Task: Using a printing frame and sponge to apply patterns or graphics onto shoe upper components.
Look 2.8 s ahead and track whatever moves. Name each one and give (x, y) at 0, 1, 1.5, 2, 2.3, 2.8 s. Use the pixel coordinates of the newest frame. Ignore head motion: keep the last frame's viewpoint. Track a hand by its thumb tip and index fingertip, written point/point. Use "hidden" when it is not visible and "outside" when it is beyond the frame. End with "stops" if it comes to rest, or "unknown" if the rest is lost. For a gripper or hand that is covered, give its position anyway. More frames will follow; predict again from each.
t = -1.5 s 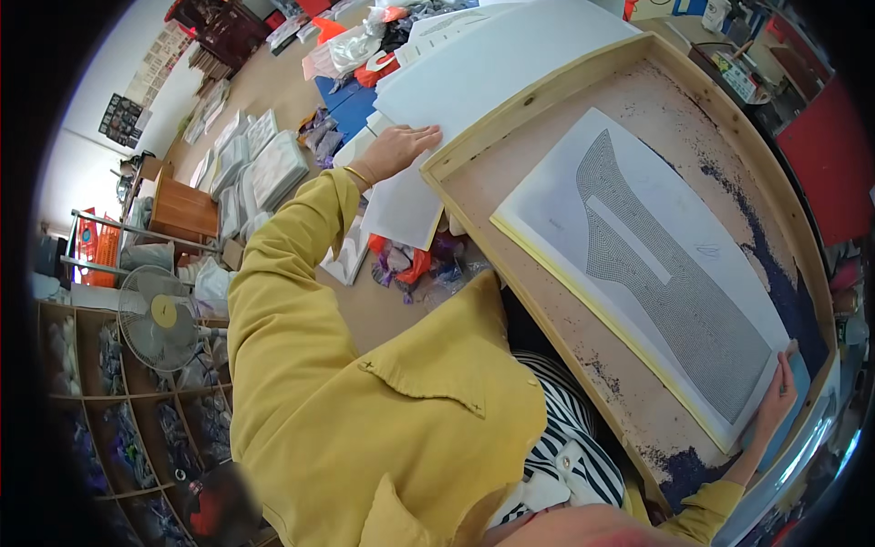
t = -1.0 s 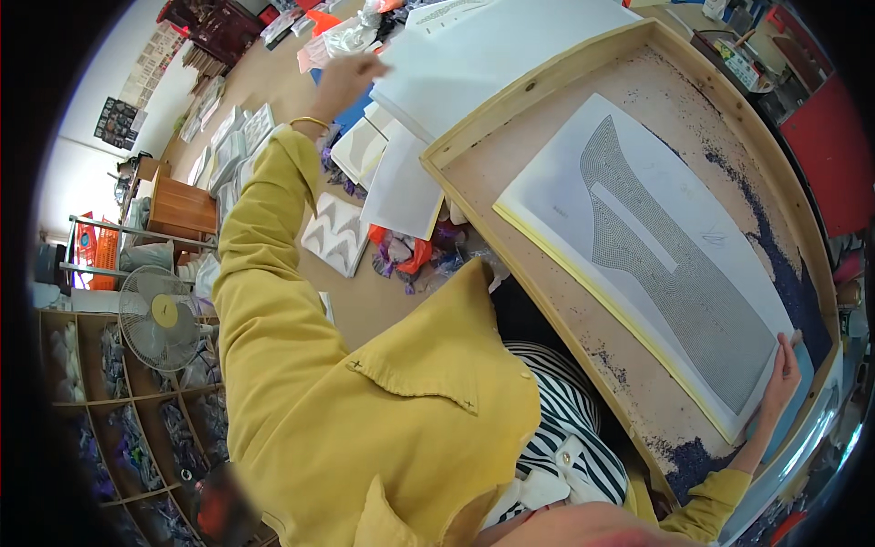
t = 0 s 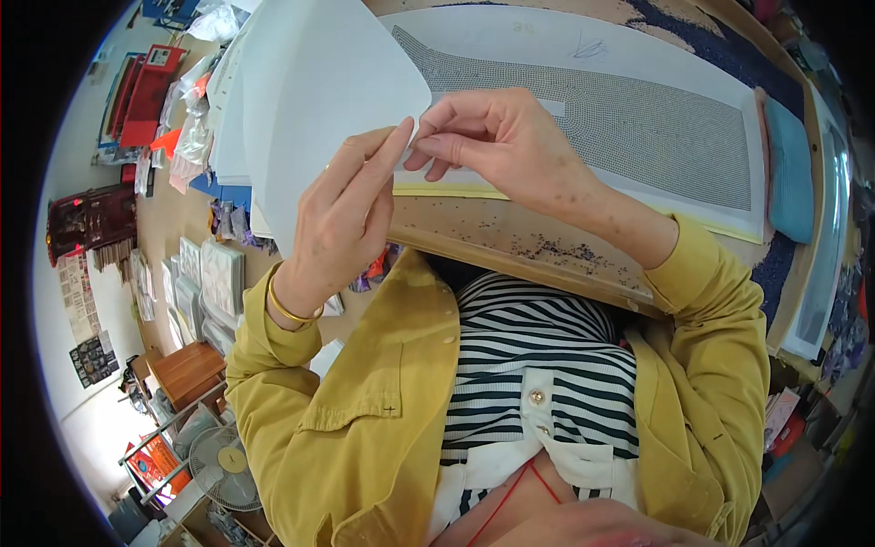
clear transfer film with white backing sheet: (342, 96) (292, 136) (347, 129) (283, 112) (254, 53) (242, 115)
left hand: (379, 185)/(417, 126) (215, 121)/(222, 99) (348, 103)/(303, 46) (164, 127)/(158, 85) (105, 124)/(110, 78) (135, 143)/(142, 133)
right hand: (423, 150)/(412, 149) (529, 29)/(520, 36) (426, 26)/(408, 56) outside unknown

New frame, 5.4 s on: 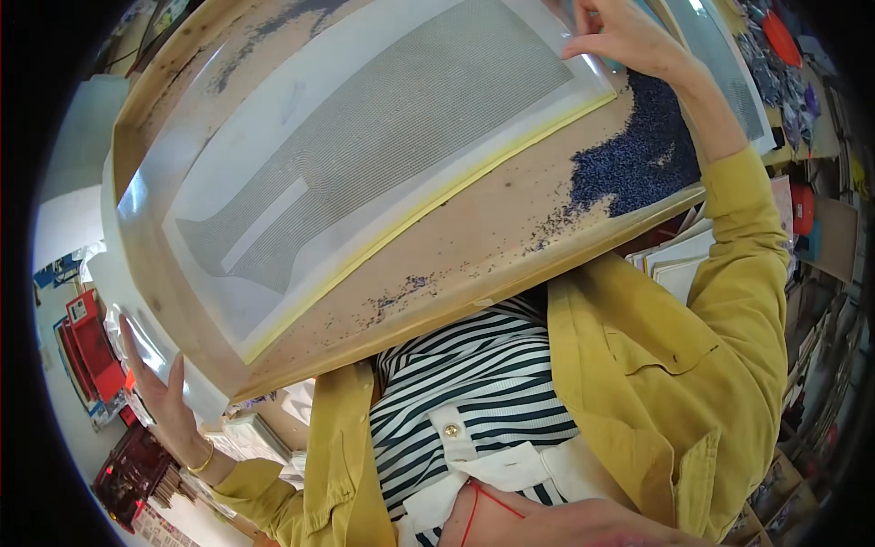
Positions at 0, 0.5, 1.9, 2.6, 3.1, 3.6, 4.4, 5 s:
clear transfer film with white backing sheet: (349, 164) (355, 157) (349, 192) (350, 159) (349, 150) (310, 183) (312, 177) (318, 175)
left hand: (175, 357)/(126, 320) (172, 349)/(122, 312) (184, 318)/(144, 276) (205, 313)/(164, 267) (204, 322)/(164, 267) (215, 300)/(176, 245) (218, 273)/(194, 248) (215, 278)/(198, 248)
right hand: (584, 54)/outside (573, 67)/(551, 13) (562, 50)/outside (550, 38)/outside (544, 14)/outside (274, 211)/(255, 212) (224, 258)/(201, 249) (213, 244)/(190, 226)

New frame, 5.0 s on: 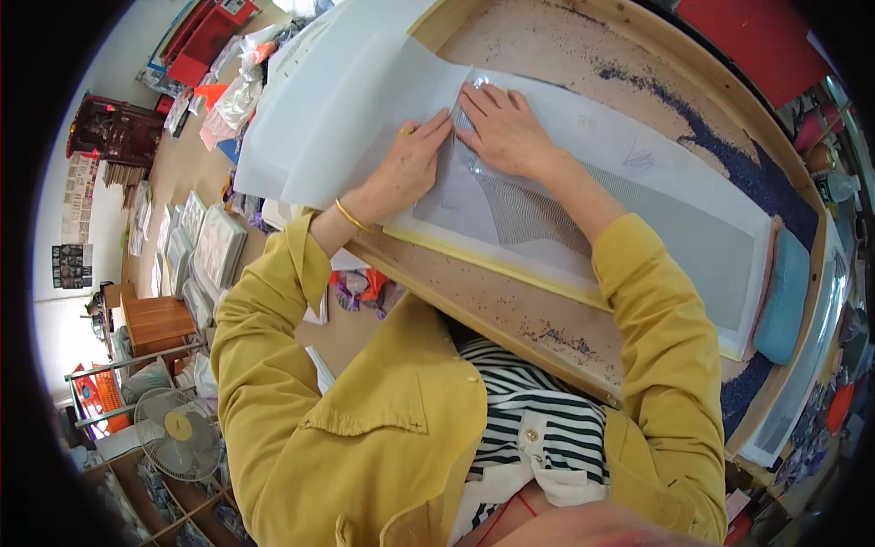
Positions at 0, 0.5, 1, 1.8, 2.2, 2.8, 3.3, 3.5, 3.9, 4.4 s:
clear transfer film with white backing sheet: (554, 191) (577, 211) (577, 211) (577, 211) (577, 211) (577, 211) (606, 226) (609, 231) (601, 228) (605, 216)
white stencil board with yellow edge: (581, 212) (581, 212) (581, 212) (581, 212) (581, 212) (581, 212) (622, 239) (624, 242) (642, 245) (642, 245)
teal sponge pad: (782, 295) (782, 295) (777, 292) (701, 269) (786, 308) (808, 300) (808, 300) hidden hidden hidden
left hand: (434, 149)/(457, 118) (460, 159)/(462, 129) (489, 223)/(502, 140) unknown
right hand: (464, 131)/(462, 97) (549, 261)/(536, 211) (775, 268)/(792, 242) (672, 228)/(694, 189) (775, 275)/(788, 257) (745, 264)/(747, 280) (775, 284)/(779, 298) (786, 293)/(780, 303) (699, 284)/(694, 274) (710, 283)/(703, 268)

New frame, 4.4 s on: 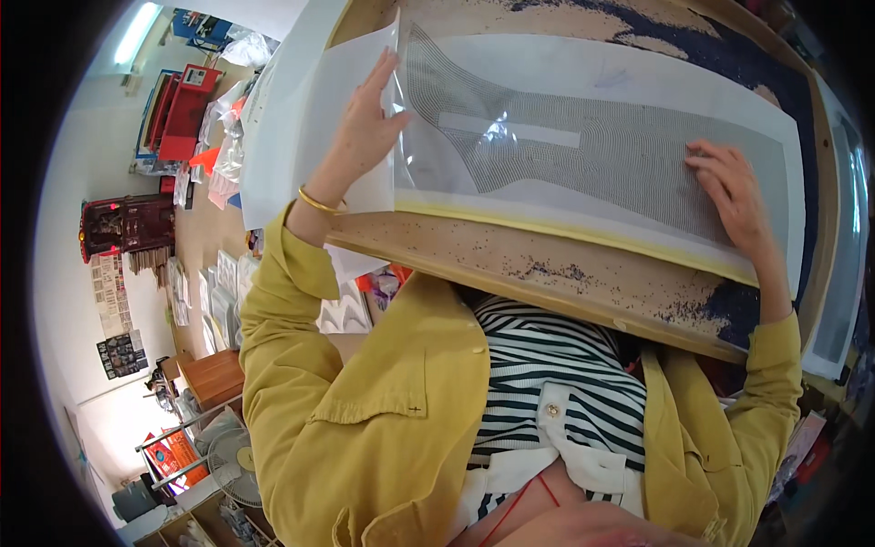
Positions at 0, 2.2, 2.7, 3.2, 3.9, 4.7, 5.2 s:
clear transfer film with white backing sheet: (574, 144) (561, 31) (782, 216) (844, 252) (840, 241) (848, 234) (848, 234)
white stencil board with yellow edge: (595, 148) (595, 148) (595, 148) (595, 148) (595, 148) (595, 148) (642, 152)
right hand: (704, 173)/(691, 160) (814, 159)/(820, 131) (831, 367)/(851, 336) (819, 382)/(829, 379) (816, 329)/(831, 342) (833, 303)/(845, 311) (784, 208)/(785, 205)

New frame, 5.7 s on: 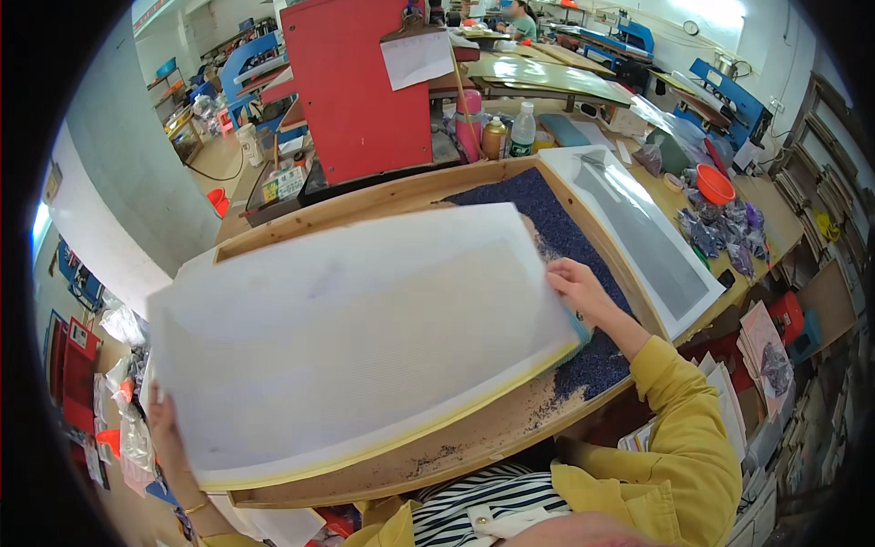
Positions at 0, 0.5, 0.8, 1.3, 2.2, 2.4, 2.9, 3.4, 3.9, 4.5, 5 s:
white stencil board with yellow edge: (362, 342) (263, 385) (289, 349) (347, 299) (385, 388) (390, 383) (382, 378) stops
teal sponge pad: (581, 332) (527, 305) (627, 319) (540, 209) (531, 288) (478, 310) (416, 351) (372, 396) (374, 389) (403, 366) (364, 425)
left hand: (167, 400)/(160, 377) (96, 431)/(90, 405) (107, 369)/(105, 347) (167, 283)/(163, 261) (226, 411)/(215, 389) (255, 407)/(244, 386) (324, 486)/(313, 469) (330, 477)/(316, 467) (327, 473)/(315, 466) (328, 471)/(315, 458) (334, 478)/(325, 464)
right hand: (550, 277)/(548, 271) (506, 298)/(513, 255) (609, 296)/(608, 266) (531, 191)/(527, 176) (516, 268)/(508, 254) (454, 291)/(440, 274) (394, 344)/(377, 328) (331, 406)/(310, 389) (326, 425)/(306, 403) (382, 369)/(361, 344) (333, 442)/(304, 422)

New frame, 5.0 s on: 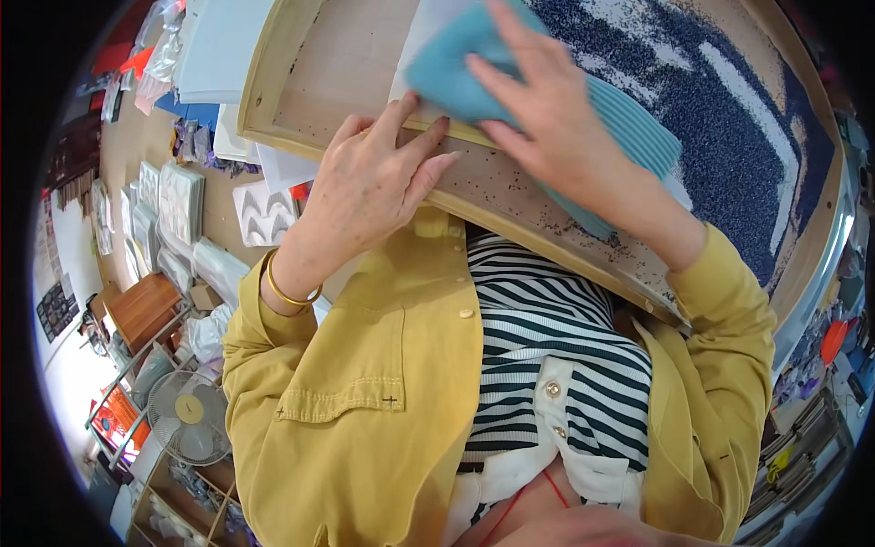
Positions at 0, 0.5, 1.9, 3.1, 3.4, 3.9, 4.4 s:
teal sponge pad: (547, 116) (644, 48) outside (629, 60) (635, 45) (719, 157) (690, 170)
left hand: (445, 155)/(443, 124) (444, 154)/(435, 120) (438, 151)/(429, 123) (441, 141)/(442, 105) (447, 146)/(452, 111) (431, 101)/(430, 62) (427, 111)/(453, 7)
right hand: (486, 104)/(470, 48) (570, 25)/outside outside (597, 32)/outside (586, 9)/outside (708, 121)/(737, 104) (665, 139)/(710, 113)

